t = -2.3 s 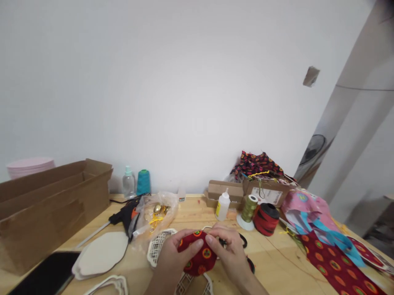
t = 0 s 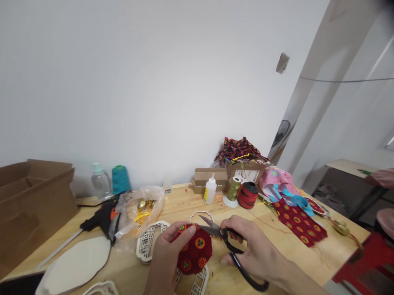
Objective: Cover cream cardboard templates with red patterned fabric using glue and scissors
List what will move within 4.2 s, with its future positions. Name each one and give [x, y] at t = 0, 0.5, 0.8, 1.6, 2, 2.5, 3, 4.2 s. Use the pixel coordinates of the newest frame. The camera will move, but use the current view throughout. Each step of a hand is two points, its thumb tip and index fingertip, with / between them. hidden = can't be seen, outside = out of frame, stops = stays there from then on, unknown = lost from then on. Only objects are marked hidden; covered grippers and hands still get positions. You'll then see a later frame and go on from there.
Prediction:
cream template covered in red patterned fabric: [194, 249] [197, 253] [196, 253] [195, 251] [192, 251] [197, 249] [178, 235] [226, 278]
black scissors: [227, 243] [227, 245] [226, 245] [237, 237] [241, 235] [278, 222] stops
thin red fabric strip: [205, 227] [205, 227] [205, 227] [205, 227] [205, 227] [205, 227] [225, 224] hidden
left hand: [197, 226]/[192, 226] [198, 229]/[195, 227] [197, 229]/[194, 226] [198, 227]/[194, 227] [194, 226]/[192, 226] [193, 227]/[190, 220] [174, 221]/[174, 212] [224, 268]/[223, 260]
right hand: [223, 263]/[221, 233] [218, 255]/[216, 235] [218, 255]/[216, 235] [224, 245]/[227, 240] [233, 238]/[233, 233] [251, 224]/[244, 215] [240, 223]/[238, 226] [216, 246]/[205, 235]

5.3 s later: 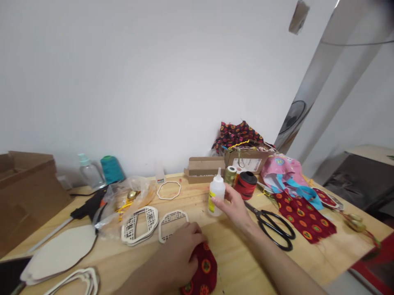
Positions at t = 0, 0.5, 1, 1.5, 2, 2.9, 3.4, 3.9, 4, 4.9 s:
white glue bottle with yellow label: [216, 195] [240, 217] [239, 241] [228, 239] [215, 236] [207, 222] [226, 230] [227, 234] [227, 231] [240, 213]
left hand: [191, 256]/[212, 249] [189, 259]/[207, 248] [193, 266]/[208, 253] [194, 272]/[205, 250] [195, 273]/[205, 252] [190, 275]/[206, 254] [193, 268]/[208, 257] [191, 272]/[205, 256] [191, 270]/[205, 254] [192, 270]/[210, 249]
right hand: [212, 197]/[212, 187] [242, 218]/[237, 198] [240, 235]/[234, 217] [238, 248]/[222, 234] [228, 243]/[217, 234] [203, 239]/[204, 217] [219, 247]/[218, 222] [222, 250]/[219, 225] [221, 246]/[220, 222] [232, 214]/[233, 209]

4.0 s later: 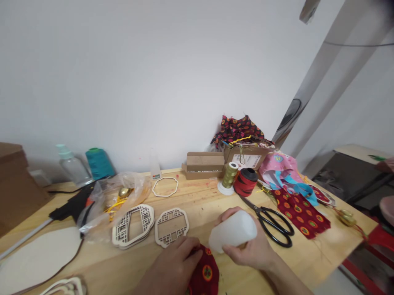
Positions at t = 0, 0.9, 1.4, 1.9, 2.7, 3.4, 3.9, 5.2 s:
cream template covered in red patterned fabric: [203, 272] [203, 272] [203, 270] [202, 271] [202, 278] [189, 268] [172, 253] [168, 258]
white glue bottle with yellow label: [232, 232] [244, 212] [243, 212] [245, 205] [235, 207] [218, 214] [204, 209] [199, 214]
left hand: [192, 272]/[207, 255] [193, 272]/[211, 248] [187, 274]/[209, 240] [184, 281]/[202, 238] [187, 285]/[205, 247] [183, 263]/[181, 211] [177, 239]/[177, 237] [174, 248]/[180, 248]
right hand: [226, 248]/[225, 222] [237, 213]/[236, 207] [237, 213]/[236, 206] [240, 203]/[242, 194] [238, 197]/[234, 196] [219, 220]/[216, 213] [197, 211]/[207, 203] [187, 248]/[186, 260]

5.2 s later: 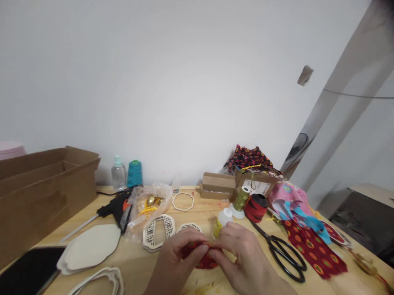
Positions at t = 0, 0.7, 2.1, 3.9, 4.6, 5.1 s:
cream template covered in red patterned fabric: [201, 254] [207, 259] [204, 256] [189, 238] stops
white glue bottle with yellow label: [223, 222] [223, 222] [223, 222] hidden [226, 256] [224, 256]
left hand: [206, 245]/[210, 248] [207, 248]/[207, 238] [201, 245]/[209, 240] [191, 236]/[197, 227] [191, 233]/[186, 229] [191, 235]/[189, 229]
right hand: [214, 249]/[213, 260] [223, 247]/[221, 241] [231, 227]/[237, 210] unknown

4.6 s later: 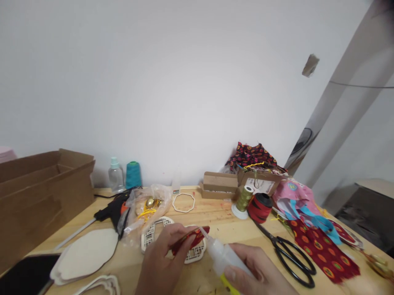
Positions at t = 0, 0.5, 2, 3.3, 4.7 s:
cream template covered in red patterned fabric: [190, 240] [189, 240] [187, 243] [198, 251] [194, 258]
white glue bottle with yellow label: [229, 265] [227, 264] [231, 266] [225, 243] [221, 246]
left hand: [191, 238]/[186, 234] [191, 240]/[188, 234] [192, 242]/[198, 234] [199, 237]/[199, 243] [198, 233]/[199, 239]
right hand: [228, 266]/[219, 254] [224, 267]/[216, 254] [227, 251]/[225, 258] [210, 245]/[216, 228] [208, 248]/[211, 230]

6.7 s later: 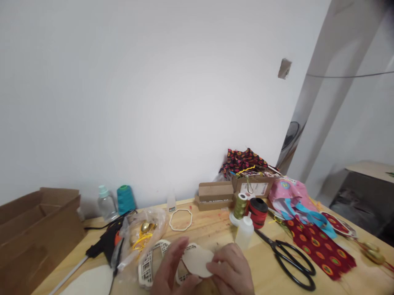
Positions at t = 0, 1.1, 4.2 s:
cream template covered in red patterned fabric: [199, 262] [228, 287] hidden
red patterned fabric sheet: [320, 248] [320, 248] outside
left hand: [190, 266]/[180, 240] [196, 262]/[199, 256] [195, 272]/[224, 273]
right hand: [213, 268]/[209, 267] outside/[229, 260] outside

